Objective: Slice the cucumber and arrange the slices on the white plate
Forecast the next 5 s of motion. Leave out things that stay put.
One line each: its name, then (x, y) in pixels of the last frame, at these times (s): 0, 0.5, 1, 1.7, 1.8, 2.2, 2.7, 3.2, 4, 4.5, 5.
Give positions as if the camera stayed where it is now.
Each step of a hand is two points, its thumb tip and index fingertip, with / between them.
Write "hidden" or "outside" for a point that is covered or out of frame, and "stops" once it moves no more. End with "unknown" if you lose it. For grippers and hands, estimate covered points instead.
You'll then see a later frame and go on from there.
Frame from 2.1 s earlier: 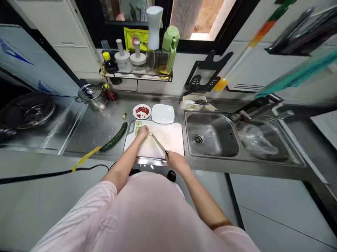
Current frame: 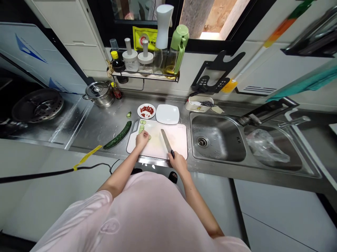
cucumber slice: (149, 137) (140, 136) (141, 136) hidden hidden hidden hidden hidden hidden hidden hidden
cucumber slice: hidden hidden hidden hidden hidden (144, 123) (144, 123) (152, 127) (154, 132) stops
left hand: (148, 136)/(148, 135) (139, 135)/(140, 134) (139, 136)/(140, 135) (143, 124)/(142, 122) (144, 124)/(142, 122) (144, 123)/(144, 121) (144, 123)/(144, 121) (150, 128)/(150, 127) (151, 133)/(152, 131) stops

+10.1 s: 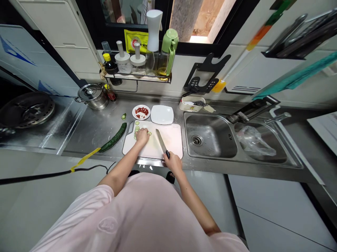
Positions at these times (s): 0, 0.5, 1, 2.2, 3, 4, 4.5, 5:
cucumber slice: (150, 134) (150, 134) (147, 141) (136, 140) (136, 140) hidden hidden hidden
cucumber slice: (137, 123) (137, 123) (137, 123) (137, 123) (137, 123) (149, 134) stops
left hand: (149, 133)/(148, 132) (148, 133)/(148, 132) (146, 142)/(145, 141) (136, 127)/(135, 124) (137, 123)/(137, 122) (149, 130)/(150, 130) (148, 132)/(148, 130) (148, 132)/(148, 130)

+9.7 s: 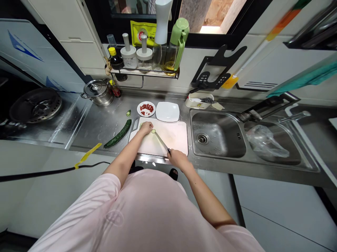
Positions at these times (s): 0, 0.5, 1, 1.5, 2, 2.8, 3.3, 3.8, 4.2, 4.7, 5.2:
kitchen knife with black handle: (163, 143) (162, 140) (163, 142) (164, 146) (168, 144) (175, 142) (180, 143) (183, 141) (184, 140) stops
cucumber slice: (154, 131) (154, 131) (153, 131) (154, 131) (154, 131) (145, 140) (140, 139) stops
left hand: (152, 130)/(153, 127) (152, 129)/(153, 128) (152, 129)/(153, 128) (151, 129)/(153, 128) (153, 131)/(154, 131) (144, 140)/(143, 139) (138, 139)/(137, 137) (138, 137)/(138, 136) (141, 137)/(141, 135) (150, 130)/(151, 128) (156, 122)/(154, 119)
right hand: (169, 153)/(170, 155) (166, 150)/(168, 151) (168, 152)/(169, 153) (167, 155)/(170, 158) (170, 155)/(172, 158) (176, 151)/(177, 154) (179, 150)/(181, 154) unknown

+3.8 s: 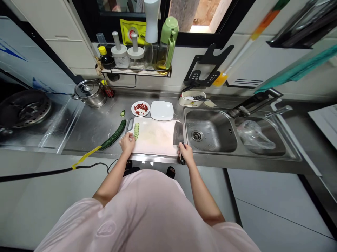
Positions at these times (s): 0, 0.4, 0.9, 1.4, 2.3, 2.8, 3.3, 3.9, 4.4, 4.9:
white square plate: (162, 111) (162, 111) (162, 111) (162, 111) (163, 111) (165, 116) (158, 133) (156, 136) stops
left hand: (133, 137)/(133, 136) (136, 137)/(136, 135) (145, 130)/(146, 128) (151, 121)/(149, 119) (153, 120)/(153, 119) (153, 124)/(152, 124) (146, 144)/(144, 144) (145, 147)/(143, 146) stops

